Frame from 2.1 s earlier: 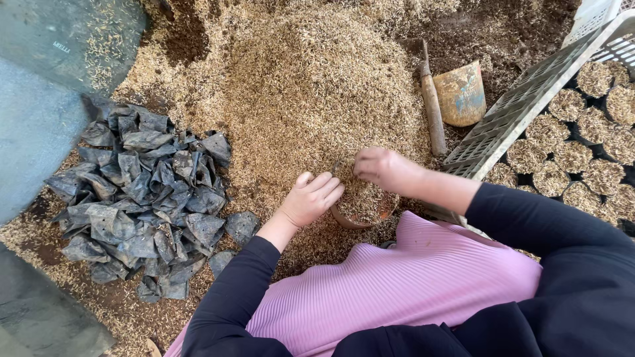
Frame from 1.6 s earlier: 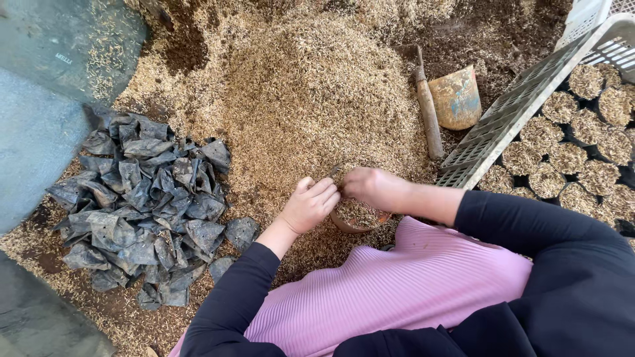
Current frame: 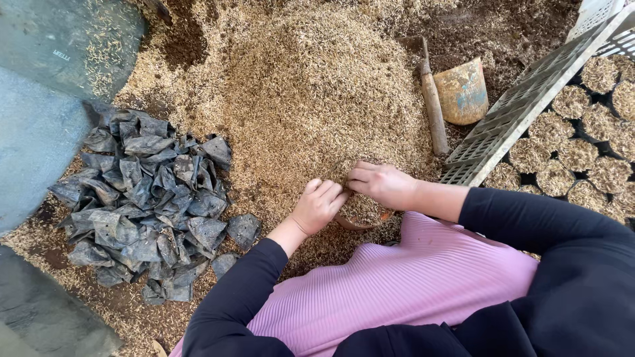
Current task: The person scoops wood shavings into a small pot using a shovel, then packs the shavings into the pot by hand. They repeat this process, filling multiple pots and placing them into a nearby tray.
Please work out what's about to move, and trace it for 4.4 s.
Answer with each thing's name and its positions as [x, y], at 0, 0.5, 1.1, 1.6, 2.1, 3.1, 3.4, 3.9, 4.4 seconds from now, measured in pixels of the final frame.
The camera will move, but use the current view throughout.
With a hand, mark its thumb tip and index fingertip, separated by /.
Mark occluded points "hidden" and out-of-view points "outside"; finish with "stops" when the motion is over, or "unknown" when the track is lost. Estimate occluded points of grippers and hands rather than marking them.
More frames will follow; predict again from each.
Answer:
small black plastic planting bag: [347, 178] [347, 177] [345, 179] [350, 182] [345, 179] [348, 182] [343, 188] [345, 173] [397, 144]
left hand: [341, 200]/[345, 193] [341, 173]/[329, 160] [319, 168]/[327, 167] [336, 174]/[332, 168] [321, 171]/[324, 162] [330, 167]/[328, 157] [320, 168]/[328, 160] [332, 171]/[325, 161] [362, 167]/[357, 146]
right hand: [366, 190]/[352, 183] [351, 167]/[343, 150] [345, 166]/[338, 157] [350, 171]/[347, 157] [364, 208]/[362, 161] [350, 206]/[335, 167] [347, 221]/[331, 177] [345, 169]/[339, 153] [407, 132]/[397, 127]

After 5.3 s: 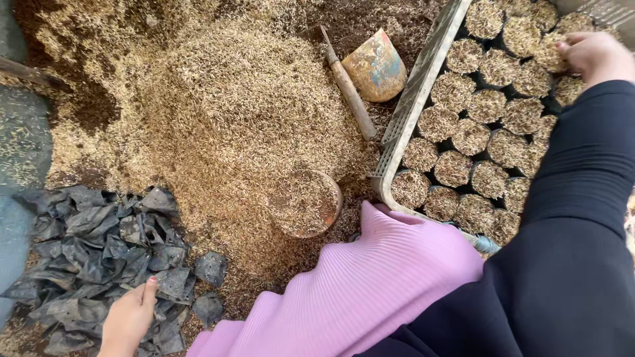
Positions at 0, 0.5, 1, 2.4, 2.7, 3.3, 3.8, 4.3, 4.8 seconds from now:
small black plastic planting bag: [556, 53] hidden hidden [537, 55] stops
small black plastic planting bag: hidden hidden [172, 247] [296, 163] [286, 166] [288, 167] [298, 171] [291, 172] [290, 177]
left hand: [154, 280]/[154, 291] [112, 283]/[116, 279] [203, 275]/[182, 250] [283, 162]/[274, 157] [275, 167]/[269, 160] [277, 179]/[265, 168] [281, 181]/[286, 166] [282, 185]/[282, 176] [282, 186]/[281, 163]

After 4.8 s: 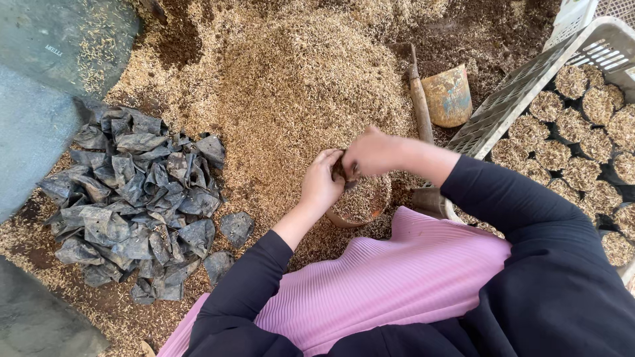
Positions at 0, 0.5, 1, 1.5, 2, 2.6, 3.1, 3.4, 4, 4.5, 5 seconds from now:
left hand: [335, 175]/[341, 154] [335, 171]/[348, 158] [339, 173]/[339, 157] [336, 179]/[341, 152] [333, 179]/[341, 151] [344, 185]/[347, 173] [341, 185]/[344, 176] [340, 187]/[343, 179] [354, 189]/[354, 179] [335, 168]/[327, 163] [326, 167]/[324, 166]
right hand: [362, 165]/[359, 174] [337, 146]/[352, 117] [353, 159]/[342, 137] [366, 176]/[354, 175] [359, 133]/[367, 129] [355, 141]/[353, 120] [359, 164]/[342, 152] [344, 172]/[337, 167] [355, 149]/[348, 156] [342, 147]/[334, 125] [348, 177]/[335, 168]

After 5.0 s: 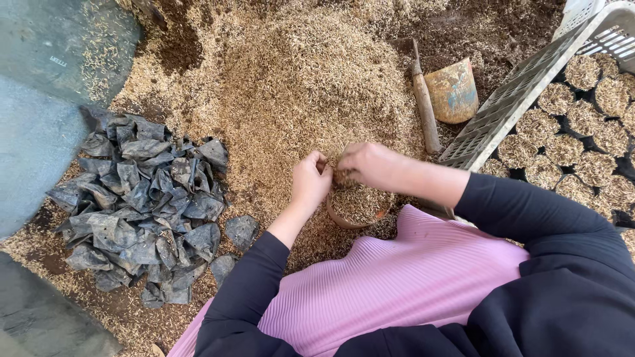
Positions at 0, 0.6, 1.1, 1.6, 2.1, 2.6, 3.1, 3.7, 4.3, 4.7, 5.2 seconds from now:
left hand: [329, 168]/[327, 167] [332, 173]/[330, 173] [350, 188]/[347, 178] [336, 192]/[343, 182] [341, 187]/[345, 181] [346, 188]/[347, 184] [340, 167]/[332, 163] [336, 165]/[332, 167] [356, 194]/[348, 184] [337, 192]/[340, 187] [343, 189]/[347, 185]
right hand: [351, 178]/[338, 169] [356, 177]/[344, 175] [348, 152]/[346, 136] [355, 172]/[340, 161] [356, 171]/[344, 164] [366, 159]/[353, 157] [372, 163]/[364, 156] [357, 179]/[346, 174] [348, 148]/[347, 135] [352, 171]/[344, 164] [357, 173]/[348, 165]

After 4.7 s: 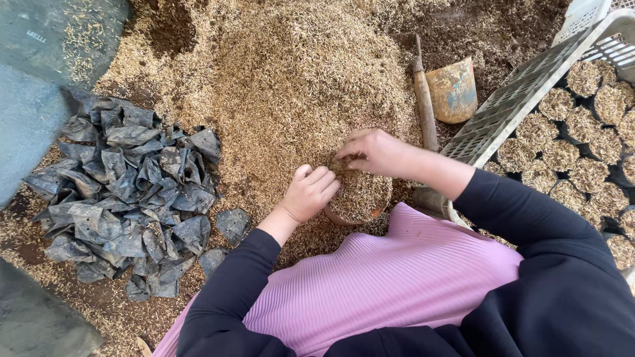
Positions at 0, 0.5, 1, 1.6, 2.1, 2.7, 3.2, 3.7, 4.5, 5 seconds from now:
left hand: [333, 188]/[337, 183] [339, 185]/[344, 181] [344, 191]/[346, 186] [342, 189]/[345, 185] [340, 188]/[345, 182] [335, 161]/[324, 155] [330, 165]/[325, 169] [331, 168]/[326, 174] [333, 166]/[329, 176] [331, 161]/[327, 164]
right hand: [349, 167]/[341, 160] [354, 169]/[345, 160] [349, 169]/[336, 167] [356, 177]/[346, 175] [347, 173]/[341, 170] [356, 139]/[350, 133] [351, 179]/[340, 175] [350, 168]/[341, 158] [354, 164]/[346, 156] [355, 170]/[350, 160]

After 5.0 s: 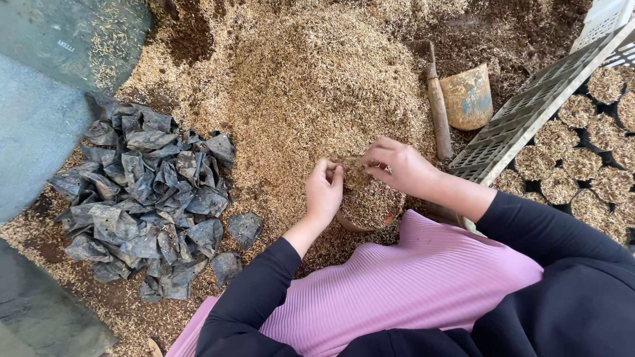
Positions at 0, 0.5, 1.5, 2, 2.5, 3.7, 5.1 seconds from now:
left hand: [343, 167]/[339, 170] [345, 174]/[342, 180] [348, 178]/[347, 189] [346, 168]/[335, 170] [343, 171]/[337, 174] [349, 191]/[352, 186] [342, 169]/[339, 155]
right hand: [367, 176]/[363, 166] [366, 176]/[353, 172] [366, 185]/[356, 178] [360, 169]/[354, 162] [368, 183]/[354, 182] [371, 184]/[355, 176] [360, 169]/[361, 145]

